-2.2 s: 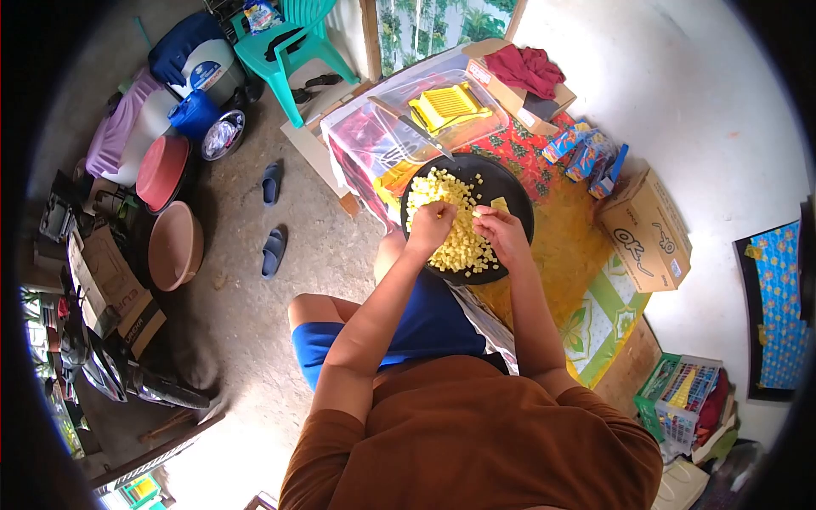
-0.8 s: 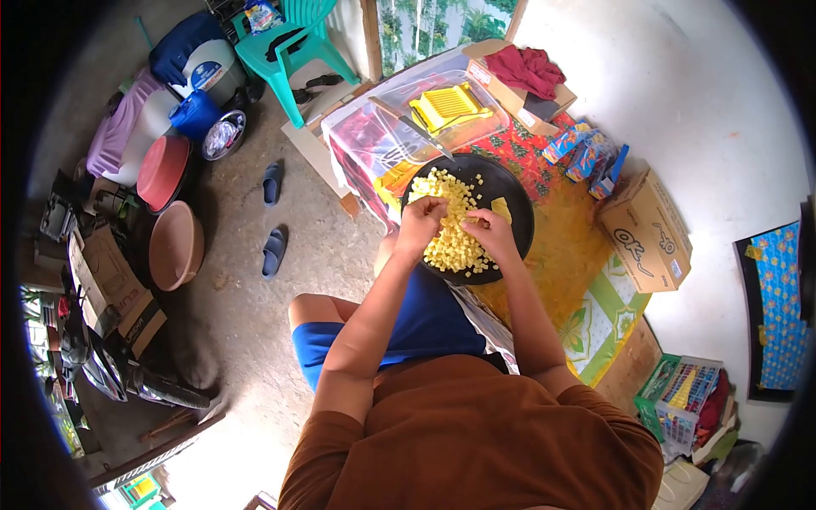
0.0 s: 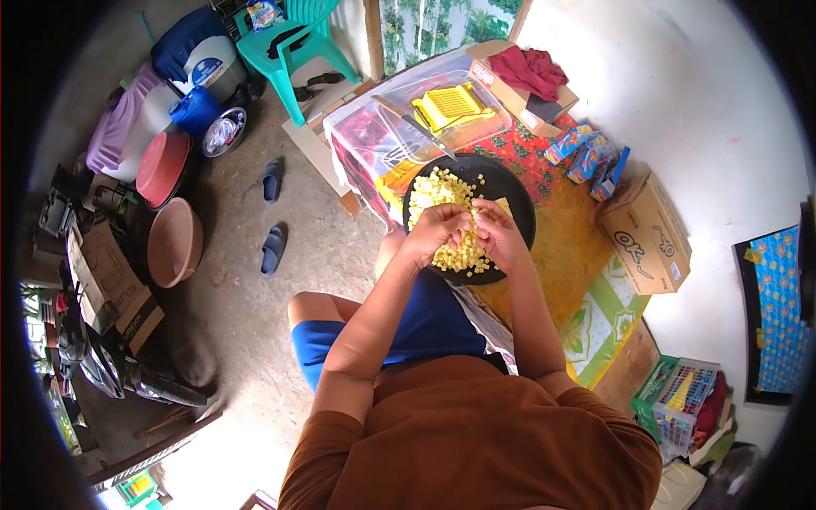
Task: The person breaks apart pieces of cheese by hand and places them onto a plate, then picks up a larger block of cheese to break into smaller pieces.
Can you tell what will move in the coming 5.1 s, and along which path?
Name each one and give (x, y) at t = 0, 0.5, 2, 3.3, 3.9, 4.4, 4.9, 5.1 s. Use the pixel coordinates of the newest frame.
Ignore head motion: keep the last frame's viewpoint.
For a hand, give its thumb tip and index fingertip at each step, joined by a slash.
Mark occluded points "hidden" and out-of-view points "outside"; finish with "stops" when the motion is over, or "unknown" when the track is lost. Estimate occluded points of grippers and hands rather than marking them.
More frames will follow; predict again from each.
pale yellow cheese block: (504, 205) hidden hidden (497, 209) (406, 237) (371, 250) stops
left hand: (467, 216)/(470, 218) (461, 223)/(460, 213) (463, 214)/(463, 209) (453, 224)/(453, 219) (383, 228)/(403, 201) (342, 235)/(371, 212) (340, 245)/(362, 220) (341, 246)/(364, 223)
right hand: (480, 216)/(476, 207) (477, 204)/(474, 200) (482, 209)/(479, 189) (501, 213)/(500, 194) (405, 252)/(405, 212) (375, 258)/(373, 220) (353, 265)/(356, 230) (360, 263)/(362, 230)

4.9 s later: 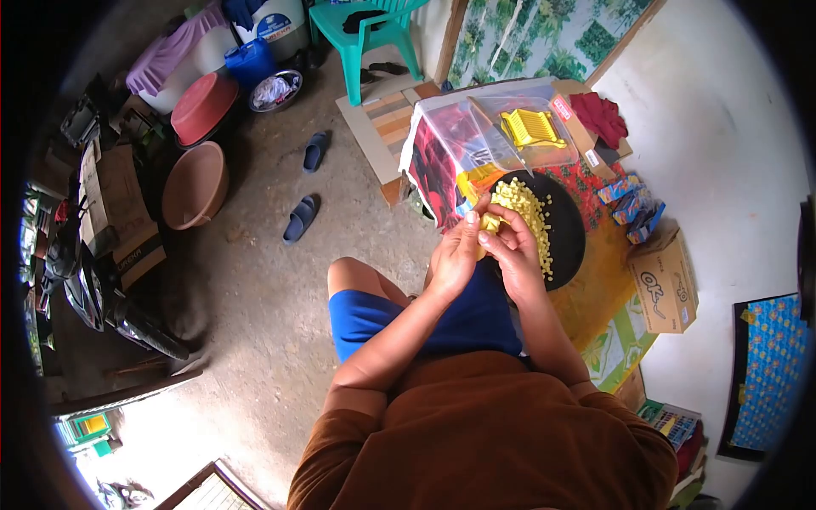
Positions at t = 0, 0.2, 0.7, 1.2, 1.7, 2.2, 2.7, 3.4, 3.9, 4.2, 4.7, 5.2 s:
pale yellow cheese block: (488, 226) (488, 228) (487, 233) (495, 238) (515, 246) (532, 246) (533, 251) (525, 257) (524, 260) (525, 262) (525, 258) (563, 253)
left hand: (472, 215)/(483, 201) (472, 216)/(483, 204) (472, 219)/(485, 207) (455, 212)/(491, 214) (474, 226)/(488, 224) (473, 225)/(494, 230) (489, 240)/(495, 239) (494, 252)/(501, 249) (494, 255)/(501, 250) (484, 245)/(498, 244) (490, 245)/(495, 252) (526, 241)/(524, 236)
right hand: (482, 236)/(487, 206) (487, 237)/(489, 209) (487, 240)/(489, 213) (508, 231)/(503, 209) (497, 241)/(497, 229) (513, 237)/(516, 229) (516, 242)/(513, 237) (508, 247)/(501, 242) (510, 245)/(504, 242) (516, 240)/(507, 240) (507, 250)/(503, 246) (565, 230)/(562, 227)

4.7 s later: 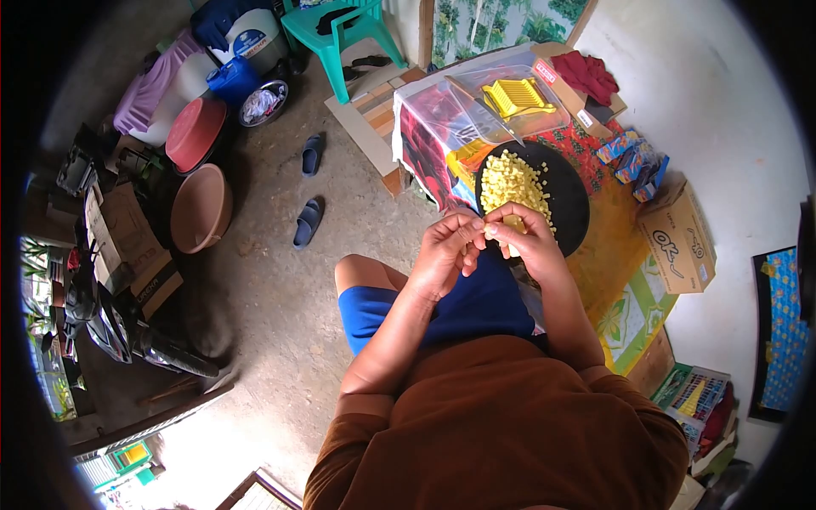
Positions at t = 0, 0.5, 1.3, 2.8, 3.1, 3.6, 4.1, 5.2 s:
pale yellow cheese block: (513, 232) (559, 221) (567, 214) (573, 212) (575, 214) (579, 217) (582, 215) (581, 205)
left hand: (473, 224)/(480, 230) (517, 213)/(515, 208) (528, 192)/(524, 185) (559, 190)/(555, 186) (562, 194)/(560, 187) (564, 195)/(562, 197) (554, 188)/(558, 191) (561, 186)/(557, 196)
right hand: (491, 226)/(488, 222) (558, 197)/(555, 194) (559, 201)/(560, 194) (564, 196)/(565, 190) (565, 197)/(567, 191) (569, 200)/(566, 189) (577, 196)/(572, 187) (566, 199)/(567, 188)

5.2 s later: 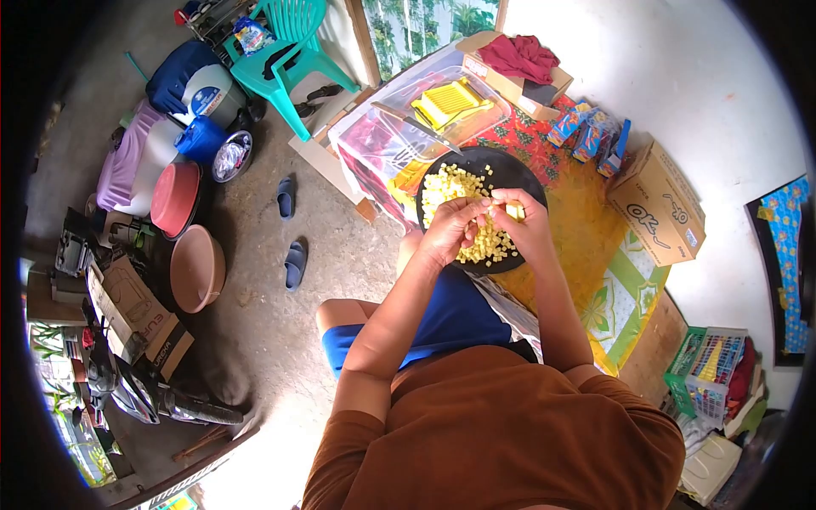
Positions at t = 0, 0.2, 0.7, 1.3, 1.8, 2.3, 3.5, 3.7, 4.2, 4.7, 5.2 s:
pale yellow cheese block: (514, 213) (516, 213) (516, 211) (508, 212) (511, 217) (503, 193) (481, 230) (485, 225) (490, 228) (488, 231) (482, 241)
left hand: (484, 199)/(484, 210) (483, 203)/(486, 208) (473, 207)/(470, 199) (489, 206)/(483, 215) (482, 206)/(481, 209) (471, 211)/(467, 209) (416, 199)/(451, 199) (422, 204)/(453, 205) (430, 216)/(454, 208) stops
right hand: (495, 211)/(495, 198) (496, 211)/(495, 199) (499, 212)/(501, 200) (491, 212)/(494, 200) (494, 212)/(495, 197) (490, 196)/(492, 189) (466, 232)/(458, 221) (467, 228)/(463, 221) (470, 228)/(470, 221) (469, 230)/(468, 223) (464, 242)/(460, 236)

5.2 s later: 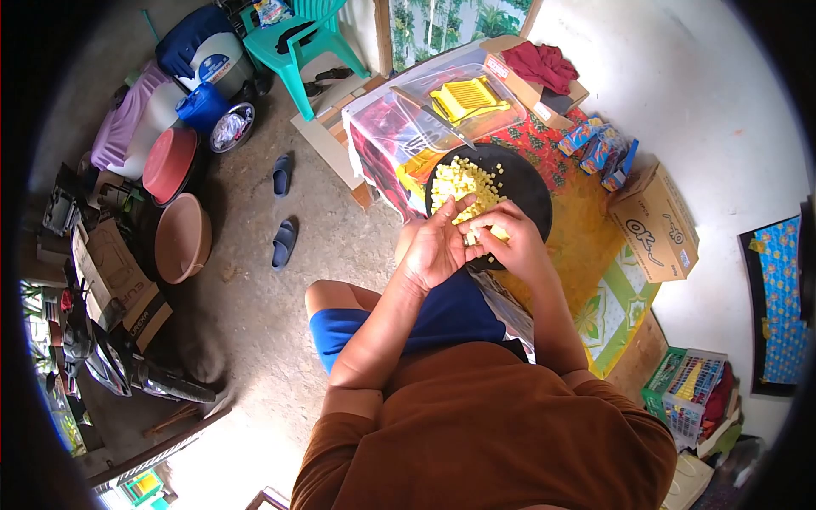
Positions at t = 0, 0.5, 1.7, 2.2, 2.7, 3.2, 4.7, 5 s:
pale yellow cheese block: (500, 232) (505, 227) (499, 236) (500, 231) (499, 232) (505, 231) (510, 230) (519, 224)
left hand: (449, 197)/(479, 198) (471, 215)/(484, 211) (447, 199)/(480, 202) (450, 200)/(478, 203) (441, 199)/(478, 201) (459, 205)/(479, 195) (474, 222)/(480, 223) (461, 206)/(486, 219)
right hand: (482, 231)/(479, 225) (489, 224)/(488, 216) (482, 232)/(477, 227) (482, 231)/(481, 222) (480, 232)/(479, 224) (484, 231)/(483, 222) (486, 227)/(487, 212) (493, 220)/(494, 209)

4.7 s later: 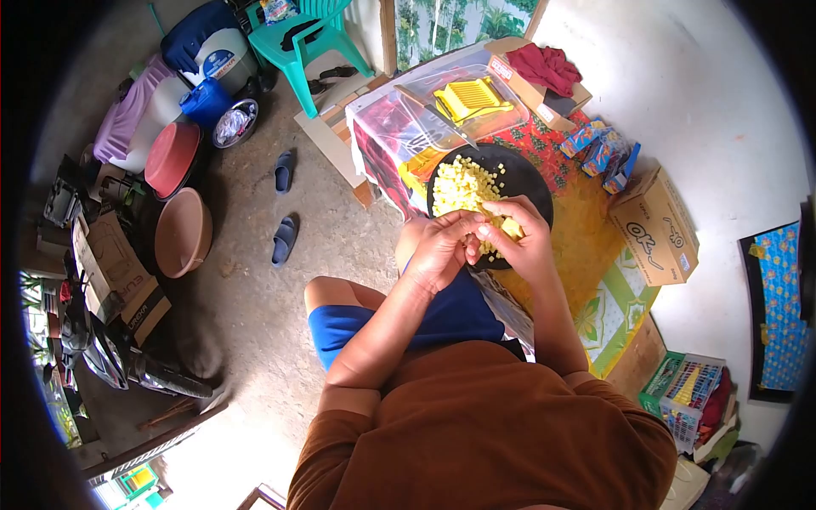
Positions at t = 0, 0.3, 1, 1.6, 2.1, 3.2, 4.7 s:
pale yellow cheese block: (511, 228) (520, 223) (513, 228) (519, 225) (518, 223) (521, 229) (541, 237)
left hand: (476, 219)/(481, 221) (462, 203)/(487, 217) (465, 208)/(482, 211) (473, 221)/(480, 219) (475, 221)/(486, 222) (473, 220)/(479, 223) (487, 183)/(487, 172)
right hand: (487, 224)/(488, 210) (494, 218)/(496, 207) (490, 226)/(489, 214) (496, 225)/(496, 211) (496, 220)/(494, 209) (497, 224)/(496, 213) (536, 215)/(534, 205)

